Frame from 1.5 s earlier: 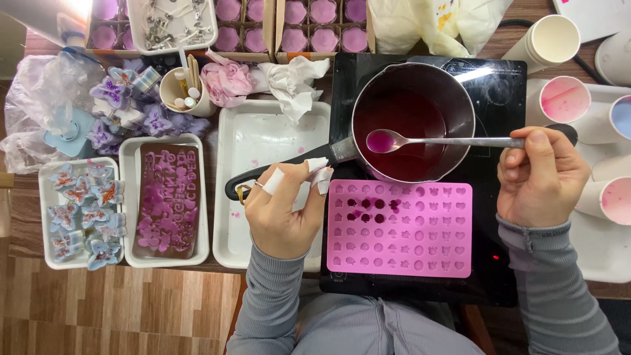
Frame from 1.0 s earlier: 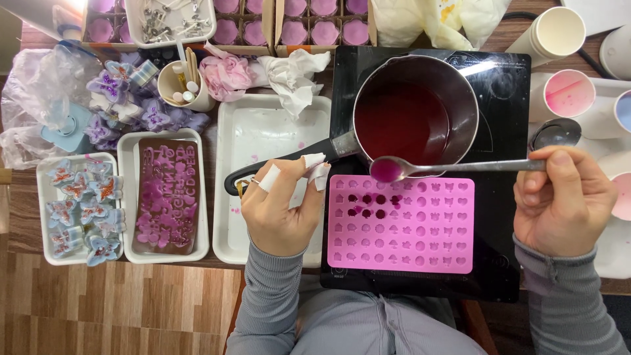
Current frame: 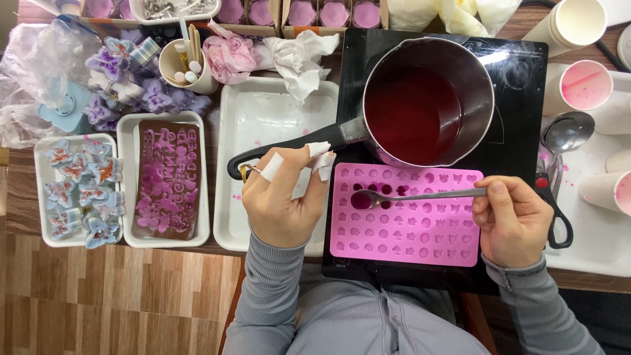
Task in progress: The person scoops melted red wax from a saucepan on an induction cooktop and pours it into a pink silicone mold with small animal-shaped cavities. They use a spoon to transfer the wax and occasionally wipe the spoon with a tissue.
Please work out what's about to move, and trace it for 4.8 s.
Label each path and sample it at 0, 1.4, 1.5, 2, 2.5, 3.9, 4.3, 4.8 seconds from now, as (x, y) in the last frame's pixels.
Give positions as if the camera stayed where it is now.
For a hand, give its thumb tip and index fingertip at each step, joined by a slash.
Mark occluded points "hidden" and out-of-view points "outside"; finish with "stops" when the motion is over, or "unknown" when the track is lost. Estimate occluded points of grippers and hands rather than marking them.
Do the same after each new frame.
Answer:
long-handled metal spoon: (424, 196) (424, 185) (424, 186) (431, 204) (438, 208) (408, 235) (401, 232) (380, 205)
left hand: (323, 161)/(316, 145) (321, 158)/(315, 143) (322, 157)/(314, 144) (317, 162)/(313, 143) (322, 159)/(314, 143) (376, 217)/(387, 192) (391, 240)/(396, 220) (385, 222)/(389, 200)
right hand: (497, 184)/(481, 185) (501, 181)/(486, 184) (502, 182)/(485, 185) (509, 191)/(493, 194) (516, 194)/(501, 199) (448, 256)/(452, 237) (417, 242)/(414, 222) (451, 207)/(458, 188)

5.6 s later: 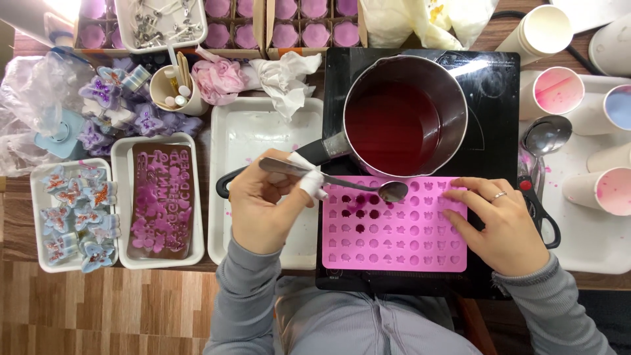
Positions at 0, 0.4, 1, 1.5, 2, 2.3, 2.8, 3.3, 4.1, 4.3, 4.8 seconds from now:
long-handled metal spoon: (335, 180) (330, 152) (356, 136) (395, 136) (382, 139) (390, 146) (420, 124) (416, 145) (431, 138) (432, 139) (440, 157)
left hand: (315, 180)/(309, 169) (301, 147)/(298, 144) (367, 138)/(362, 128) (379, 143)/(373, 125) (384, 177)/(390, 160) (382, 186)/(395, 166) (359, 174)/(361, 157) (343, 170)/(344, 156) (348, 170)/(348, 154) (349, 173)/(349, 155) (345, 168)/(335, 150)
right hand: (447, 216)/(447, 194) (454, 213)/(460, 194) (369, 151)/(369, 110) (410, 136)/(421, 124) (390, 190)/(395, 173) (391, 198)/(403, 175) (469, 124)/(460, 117) (485, 137)/(471, 135) (518, 140)/(502, 138) (518, 144)/(503, 141) (535, 159)/(515, 163)

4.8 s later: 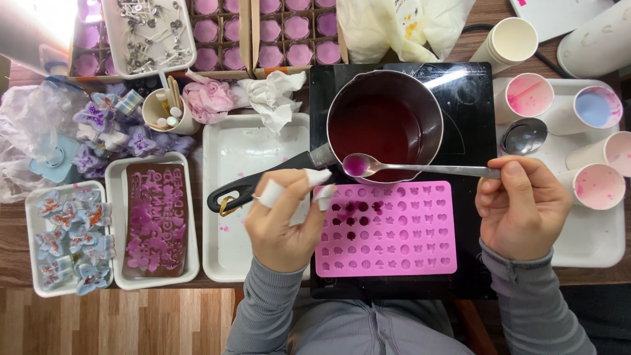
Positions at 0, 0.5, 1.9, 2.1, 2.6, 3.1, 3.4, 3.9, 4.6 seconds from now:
long-handled metal spoon: (424, 169) (421, 201) (436, 219) (435, 221) (435, 231) (422, 240) (431, 232) (435, 139) (412, 139)
left hand: (330, 187)/(319, 171) (284, 185)/(277, 178) (383, 213)/(392, 199) (383, 213)/(391, 197) (380, 213)/(384, 195) (374, 211)/(378, 194) (364, 210)/(370, 191) (351, 204)/(356, 185) (334, 196)/(341, 183)
right hand: (513, 165)/(495, 170) (508, 187)/(491, 186) (496, 199)/(484, 203) (496, 201)/(485, 207) (492, 219)/(487, 217) (470, 242)/(473, 238) (497, 214)/(493, 220) (527, 119)/(512, 127) (485, 117)/(473, 122)

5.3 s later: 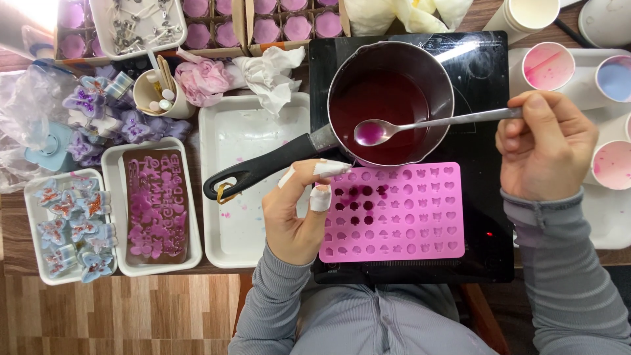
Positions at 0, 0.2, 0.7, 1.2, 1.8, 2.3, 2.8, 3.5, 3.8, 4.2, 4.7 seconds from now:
long-handled metal spoon: (439, 121) (453, 139) (436, 196) (431, 199) (434, 205) (442, 202) (467, 112) (431, 122) (420, 122) (428, 116) (429, 116)
left hand: (328, 181)/(337, 166) (325, 178)/(328, 160) (342, 179)/(344, 164) (341, 179)/(345, 165) (343, 180)/(347, 164) (337, 179)/(343, 167) (329, 183)/(334, 167) (332, 177)/(339, 165) stops
right hand: (534, 102)/(515, 110) (556, 111)/(535, 123) (513, 168)/(499, 175) (501, 173)/(488, 178) (505, 184)/(496, 188) (521, 175)/(508, 184) (584, 100)/(561, 118) (486, 100)/(473, 106) (502, 101)/(488, 106) (515, 98)/(500, 103) (520, 98)/(504, 102)

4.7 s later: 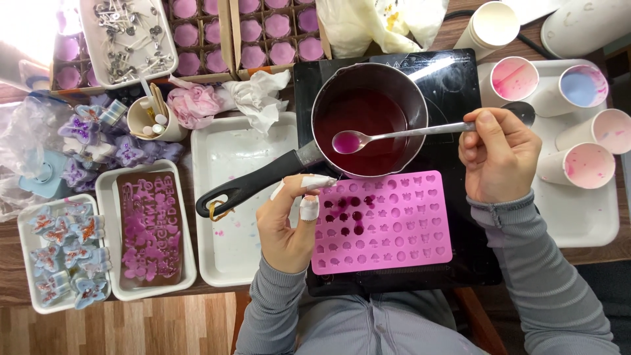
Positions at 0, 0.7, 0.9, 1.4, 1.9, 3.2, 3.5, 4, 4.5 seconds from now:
long-handled metal spoon: (406, 133) (405, 141) (413, 148) (429, 193) (429, 200) (435, 210) (439, 213) (431, 233) (454, 213)
left hand: (315, 191)/(325, 179) (286, 200)/(301, 183) (280, 202)/(297, 181) (261, 201)/(280, 181) (267, 203)/(286, 182) (269, 202)/(290, 183) (266, 205)/(286, 184) (268, 202)/(289, 183) (271, 202)/(292, 185)
right hand: (485, 114)/(472, 118) (490, 122)/(475, 125) (500, 128)/(486, 131) (510, 171)/(495, 171) (499, 181)/(487, 182) (504, 187)/(492, 192) (502, 193)/(490, 195) (488, 233)/(493, 227) (540, 188)/(526, 194)

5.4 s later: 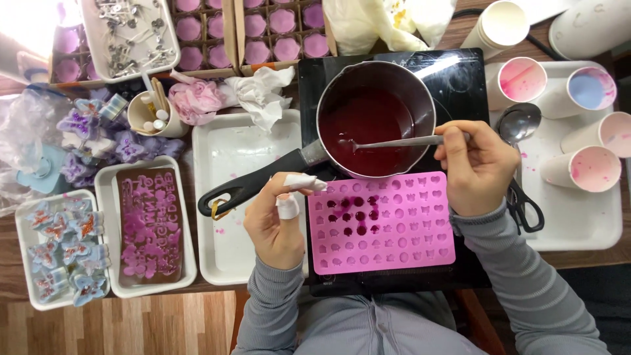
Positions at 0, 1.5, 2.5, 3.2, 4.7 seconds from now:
long-handled metal spoon: (394, 143) (442, 197) (438, 214) (441, 207) (387, 119)
left hand: (288, 191)/(308, 176) (336, 209)/(330, 167) (331, 209)/(336, 178) (318, 207)/(323, 177) (301, 193)/(297, 160)
right hand: (451, 127)/(441, 129) (524, 176)/(509, 184) (506, 195)/(493, 200) (514, 182)/(500, 190) (429, 123)/(433, 121)

